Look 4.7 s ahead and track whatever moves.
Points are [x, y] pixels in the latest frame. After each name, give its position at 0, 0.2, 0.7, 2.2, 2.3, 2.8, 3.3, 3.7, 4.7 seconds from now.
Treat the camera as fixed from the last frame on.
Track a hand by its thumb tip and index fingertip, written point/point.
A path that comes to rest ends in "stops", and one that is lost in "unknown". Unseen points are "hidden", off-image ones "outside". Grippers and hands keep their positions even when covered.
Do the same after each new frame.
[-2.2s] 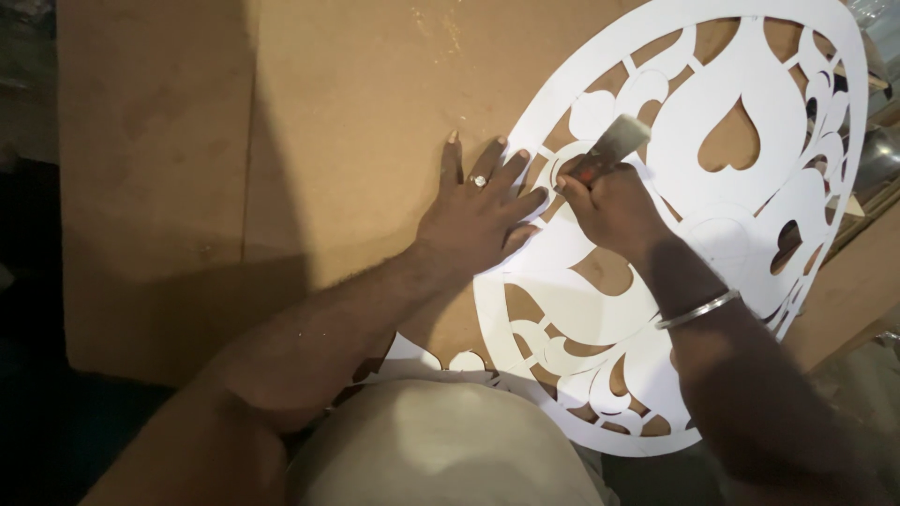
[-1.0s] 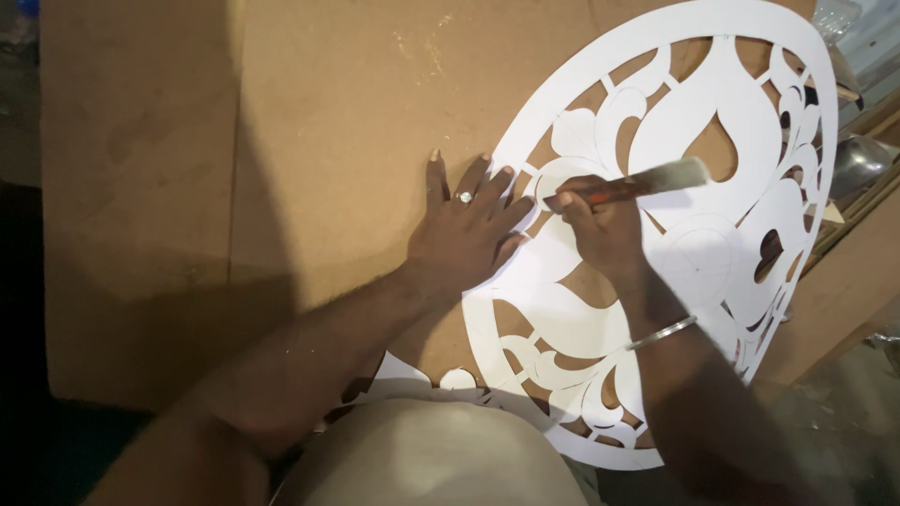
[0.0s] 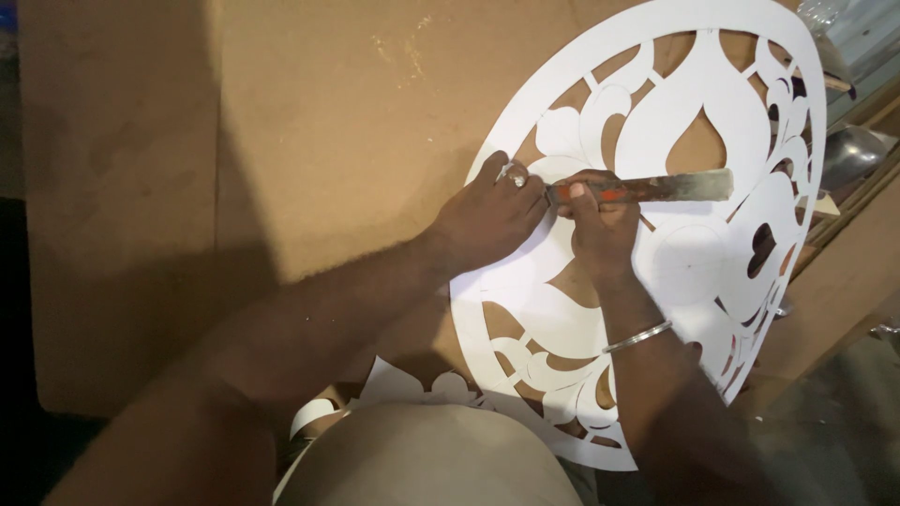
round white paper stencil with heart cutouts: [689, 264] [689, 264] [689, 264] [637, 212] [638, 208] [626, 142] [641, 125] stops
flat metal knife with orange markings: [637, 190] [637, 191] [635, 203] [624, 286] [622, 283] [605, 265] [618, 239] [577, 225] [568, 219]
left hand: [523, 215]/[529, 197] [521, 218]/[510, 203] [466, 249]/[480, 218] [458, 326]/[459, 333] [465, 334]/[468, 345] [452, 312]/[439, 301] [473, 290]/[467, 224] stops
right hand: [577, 188]/[573, 181] [578, 192]/[574, 183] [575, 194]/[574, 183] [571, 256]/[566, 244] [572, 252]/[568, 240] [572, 227]/[554, 208] [568, 216]/[571, 197] [521, 224]/[517, 223] [515, 219]/[509, 223]

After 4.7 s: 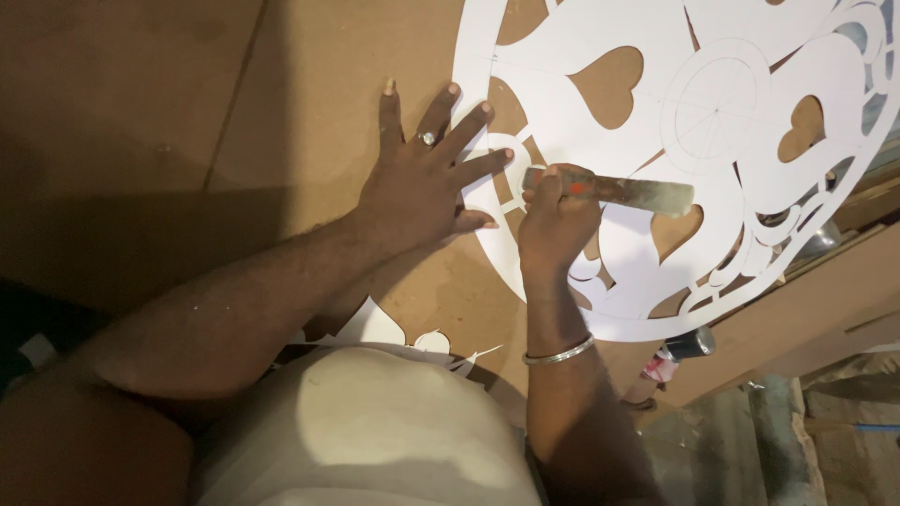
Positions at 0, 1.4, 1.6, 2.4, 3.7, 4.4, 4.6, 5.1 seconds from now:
right hand: [553, 171]/[543, 173] [543, 176]/[535, 183] [544, 177]/[534, 184] [538, 188]/[532, 192] [547, 192]/[541, 191] [551, 173]/[537, 179] stops

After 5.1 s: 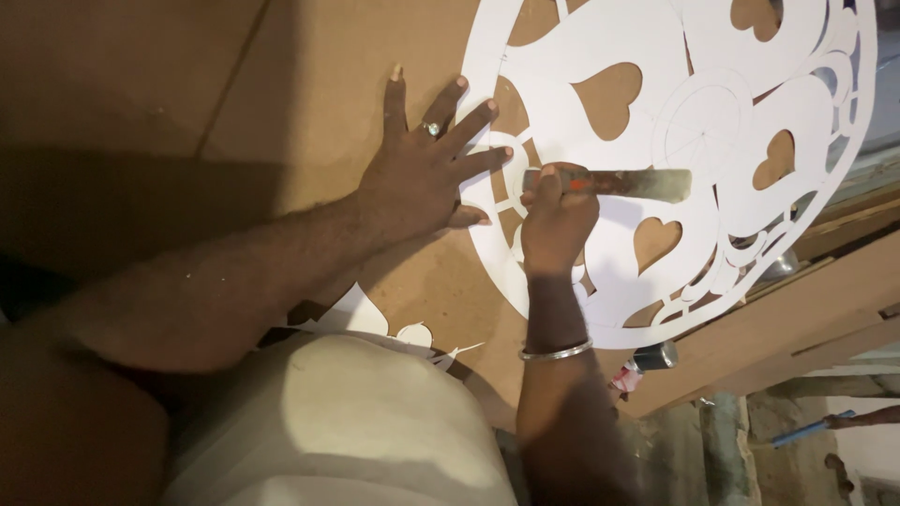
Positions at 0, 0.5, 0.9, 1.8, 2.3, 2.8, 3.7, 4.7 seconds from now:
flat metal knife with orange markings: [606, 183] [603, 181] [601, 181] [597, 187] [592, 189] [584, 192] [584, 200] [608, 214]
left hand: [481, 227]/[503, 155] [481, 228]/[504, 153] [480, 227]/[505, 153] [482, 225]/[507, 152] [482, 226]/[507, 154] [484, 222]/[507, 151] [488, 211]/[513, 167] [500, 173]/[502, 160]
right hand: [552, 172]/[538, 180] [549, 173]/[538, 178] [543, 175]/[531, 191] [540, 183]/[535, 188] [538, 191]/[533, 196] [534, 199]/[531, 200] [524, 192]/[522, 191] [547, 197]/[547, 187]

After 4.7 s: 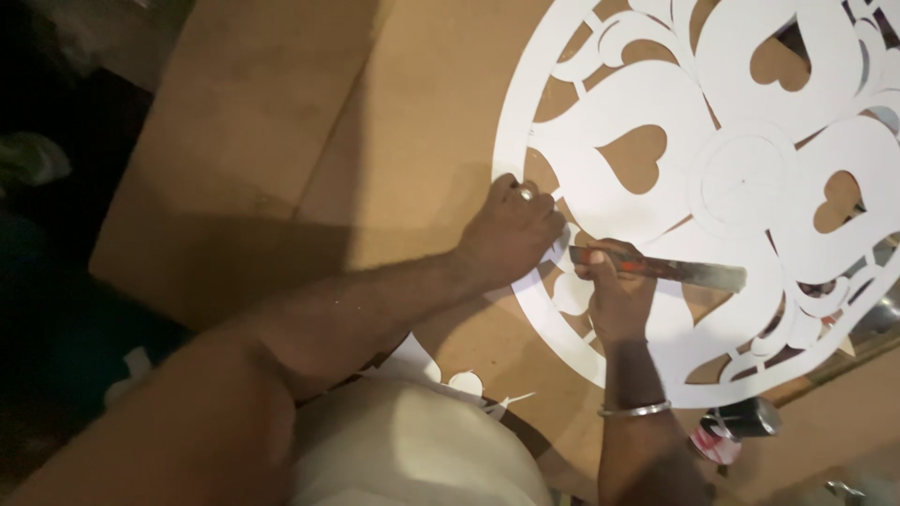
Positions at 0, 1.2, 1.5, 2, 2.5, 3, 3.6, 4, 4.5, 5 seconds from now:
round white paper stencil with heart cutouts: [742, 181] [742, 181] [742, 181] [742, 181] [727, 211] [728, 206] [708, 134] [592, 93] [552, 76] [552, 76]
flat metal knife with orange markings: [657, 267] [656, 280] [665, 283] [744, 355] [808, 471] outside [877, 363] [880, 256] [669, 265] [661, 238]
left hand: [547, 236]/[548, 225] [526, 339]/[534, 321] [523, 284]/[529, 243] [520, 298]/[542, 239] [513, 303]/[539, 247] [507, 306]/[533, 252] [504, 305]/[527, 269] [513, 303]/[537, 254] [541, 261]/[568, 207] [549, 253]/[572, 198]
right hand: [594, 254]/[595, 245] [598, 261]/[599, 253] [611, 262]/[609, 254] [707, 316]/[695, 309] [741, 411]/[751, 401] [830, 437]/[823, 425] [837, 264]/[837, 256] [835, 206]/[845, 195] [617, 239]/[616, 236] [607, 225]/[603, 220]

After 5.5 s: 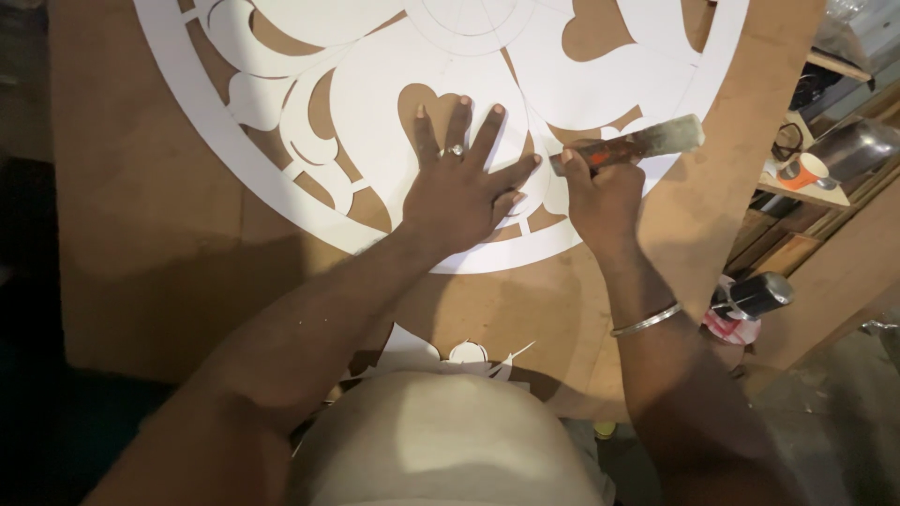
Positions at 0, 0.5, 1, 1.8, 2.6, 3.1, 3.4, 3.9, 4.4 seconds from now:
flat metal knife with orange markings: [627, 146] [617, 124] [617, 128] [617, 148] [614, 168] [617, 144] [615, 143] [611, 145] [607, 129]
right hand: [568, 153]/[565, 153] [559, 146]/[565, 161] [559, 150]/[561, 163] [560, 166]/[562, 176] [559, 183]/[558, 193] [560, 157]/[562, 172] [559, 155]/[560, 166] [556, 155]/[557, 158] [552, 152]/[558, 169]

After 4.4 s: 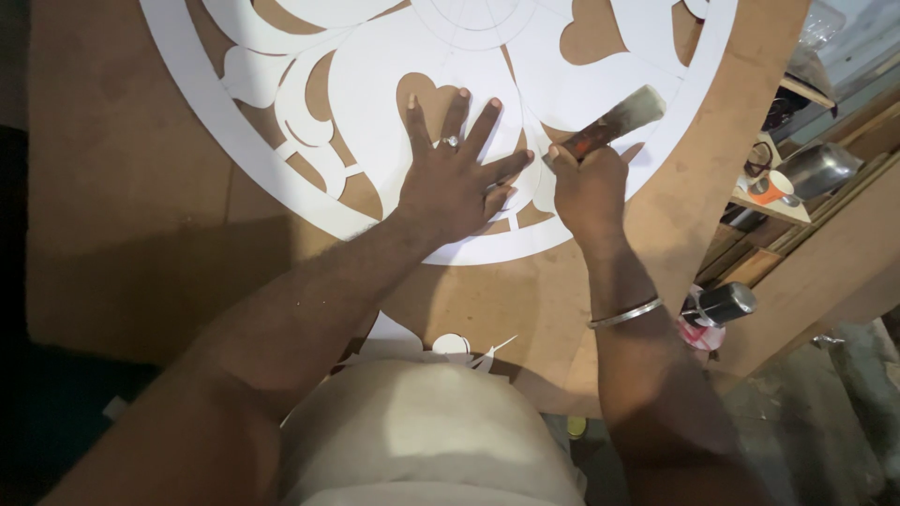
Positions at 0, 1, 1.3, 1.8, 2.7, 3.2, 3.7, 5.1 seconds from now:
flat metal knife with orange markings: [605, 129] [607, 152] [607, 165] [607, 175] [602, 193] [604, 174] [605, 198] [596, 210]
left hand: [512, 193]/[527, 153] [509, 194]/[524, 154] [508, 195]/[523, 155] [507, 196]/[522, 155] [506, 198]/[519, 156] [507, 197]/[522, 156] [506, 196]/[520, 155] [510, 199]/[537, 170]
right hand: [550, 149]/[554, 166] [554, 167]/[557, 170] [551, 178]/[553, 189] [553, 184]/[552, 192] [550, 186]/[545, 200] [552, 181]/[550, 194] [549, 190]/[546, 197] [544, 194]/[543, 190]

